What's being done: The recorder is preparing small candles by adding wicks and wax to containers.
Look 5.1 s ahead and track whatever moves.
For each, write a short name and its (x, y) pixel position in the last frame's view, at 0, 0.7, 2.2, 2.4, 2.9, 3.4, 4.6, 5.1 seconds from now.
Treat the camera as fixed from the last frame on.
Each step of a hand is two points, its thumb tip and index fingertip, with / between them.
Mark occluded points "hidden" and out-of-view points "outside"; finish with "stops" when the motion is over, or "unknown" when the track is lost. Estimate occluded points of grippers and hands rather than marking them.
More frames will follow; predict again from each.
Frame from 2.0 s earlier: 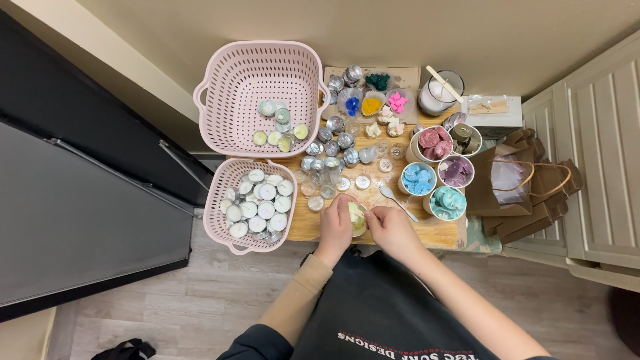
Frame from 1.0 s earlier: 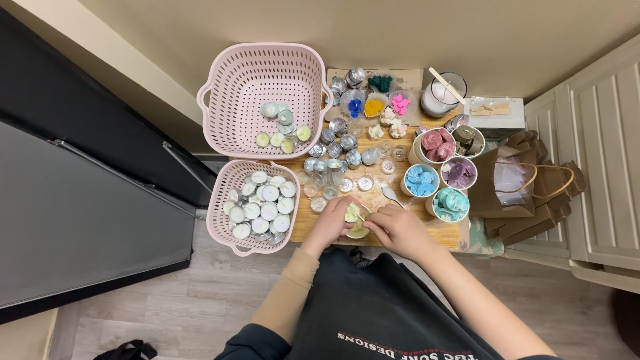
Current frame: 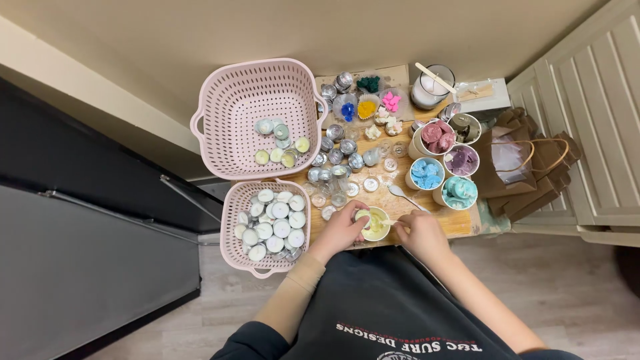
white plastic spoon: (406, 197) (406, 197) (406, 197) (406, 197) (405, 196) (418, 207) (385, 216) (381, 220)
short waxed candle wick: (390, 222) hidden (407, 203) (401, 209) stops
left hand: (368, 218)/(367, 211) (367, 223)/(366, 216) (366, 231)/(367, 209) (368, 231)/(366, 210) (368, 227)/(366, 206) (372, 224)/(366, 203) (384, 226)/(379, 210) (383, 229)/(378, 216)
right hand: (397, 226)/(399, 225) (408, 218)/(412, 215) (408, 211)/(415, 218) (406, 217)/(415, 220) (407, 202)/(416, 204) (417, 206)/(417, 205) (391, 223)/(395, 220) (396, 230)/(392, 227)

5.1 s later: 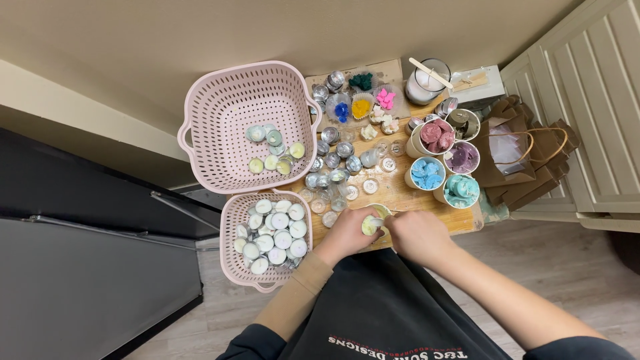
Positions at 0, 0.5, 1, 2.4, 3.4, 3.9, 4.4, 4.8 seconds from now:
pale yellow tealight in metal tin: (369, 226) (368, 226) (368, 230) (367, 218) (362, 210) (367, 212) (365, 210) (366, 218)
white plastic spoon: (381, 223) (378, 223) (377, 227) (376, 213) (372, 205) (379, 209) (383, 211) (375, 222)
left hand: (384, 233)/(378, 220) (380, 228)/(376, 217) (376, 235)/(375, 223) (377, 225)/(369, 216) (368, 220)/(365, 202) (367, 223)/(367, 209) stops
right hand: (397, 232)/(393, 229) (382, 225)/(382, 225) (385, 230)/(382, 229) (391, 225)/(388, 219) (386, 216)/(378, 205) (393, 217)/(383, 205) (397, 222)/(390, 210) (384, 228)/(381, 224)

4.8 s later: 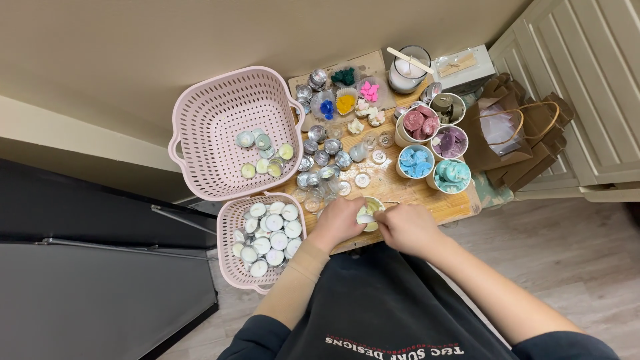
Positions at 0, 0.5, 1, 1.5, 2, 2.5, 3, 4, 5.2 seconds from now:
pale yellow tealight in metal tin: (364, 215) (358, 207) (363, 213) (359, 206) (351, 206) (347, 211) (357, 218) (364, 214) (363, 210)
white plastic spoon: (371, 219) (369, 211) (366, 218) (375, 211) (385, 204) (383, 213) (371, 219) (380, 208) hidden
left hand: (365, 221)/(364, 207) (366, 210)/(358, 199) (364, 217)/(360, 208) (371, 211)/(358, 198) (361, 219)/(360, 196) (362, 219)/(349, 201) (370, 225)/(365, 214) (380, 219)/(362, 201) (355, 198)/(358, 198)
right hand: (381, 224)/(378, 221) (380, 218)/(379, 217) (373, 223)/(372, 225) (367, 214)/(367, 219) (389, 210)/(381, 202) (392, 223)/(393, 218) (390, 228)/(383, 217) (388, 212)/(396, 212) (380, 222)/(381, 215)

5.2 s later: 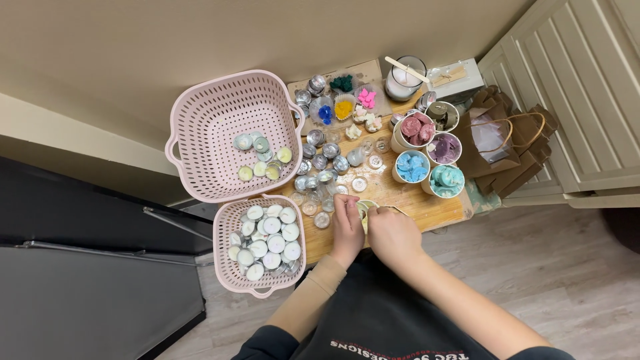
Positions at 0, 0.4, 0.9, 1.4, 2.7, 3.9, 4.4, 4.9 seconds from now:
left hand: (352, 200)/(354, 200) (352, 199)/(361, 206) (350, 193)/(365, 203) (360, 198)/(369, 205) (358, 210)/(354, 212) stops
right hand: (376, 224)/(377, 217) (384, 222)/(381, 214) (382, 215)/(378, 210) (392, 221)/(385, 212) (381, 221)/(365, 212) (386, 219)/(386, 213) (389, 229)/(376, 217) (375, 223)/(375, 224)

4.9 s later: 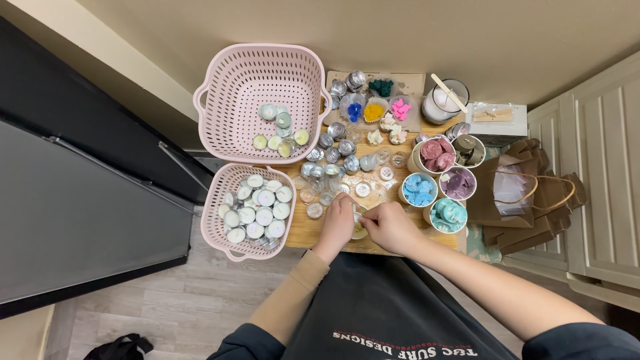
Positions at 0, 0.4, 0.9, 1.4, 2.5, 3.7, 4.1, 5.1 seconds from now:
pale yellow tealight in metal tin: (356, 214) (353, 216) (355, 213) (353, 213) (339, 215) (339, 216) (346, 219) (346, 218)
white plastic spoon: hidden hidden hidden (397, 236) (366, 213) (366, 215) (354, 226) hidden
left hand: (346, 200)/(353, 209) (348, 202)/(358, 210) (351, 204)/(352, 208) (345, 196)/(355, 205) (344, 230)/(344, 202) (354, 222)/(346, 208) (357, 225)/(355, 215) (360, 224)/(350, 212)
right hand: (362, 221)/(362, 222) (363, 225)/(357, 219) (356, 220)/(365, 227) (362, 218)/(367, 231) (366, 219)/(379, 220) (380, 222)/(380, 218) (366, 237)/(371, 236) (355, 227)/(355, 229)

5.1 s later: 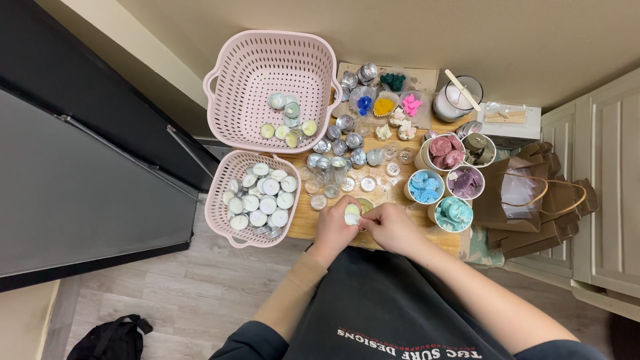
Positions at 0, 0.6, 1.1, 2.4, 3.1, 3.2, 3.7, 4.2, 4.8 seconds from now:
pale yellow tealight in metal tin: (352, 213) (349, 212) (350, 210) (347, 215) (353, 209) (355, 211) (357, 222) (358, 226) (363, 217)
white plastic spoon: hidden hidden (384, 250) (378, 219) (369, 212) (368, 213) (364, 226) (368, 225) (370, 217)
left hand: (366, 221)/(357, 208) (359, 214)/(350, 203) (361, 212)/(352, 200) (362, 220)/(346, 203) (364, 222)/(359, 200) (364, 224)/(360, 200) (368, 232)/(365, 211) (371, 232)/(365, 219) (358, 207)/(369, 210)
right hand: (361, 223)/(361, 225) (356, 221)/(354, 230) (359, 220)/(359, 228) (383, 225)/(387, 223) (377, 218)/(376, 216) (377, 221)/(376, 217) (379, 234)/(384, 233) (378, 226)/(375, 228) (378, 220)/(379, 222)

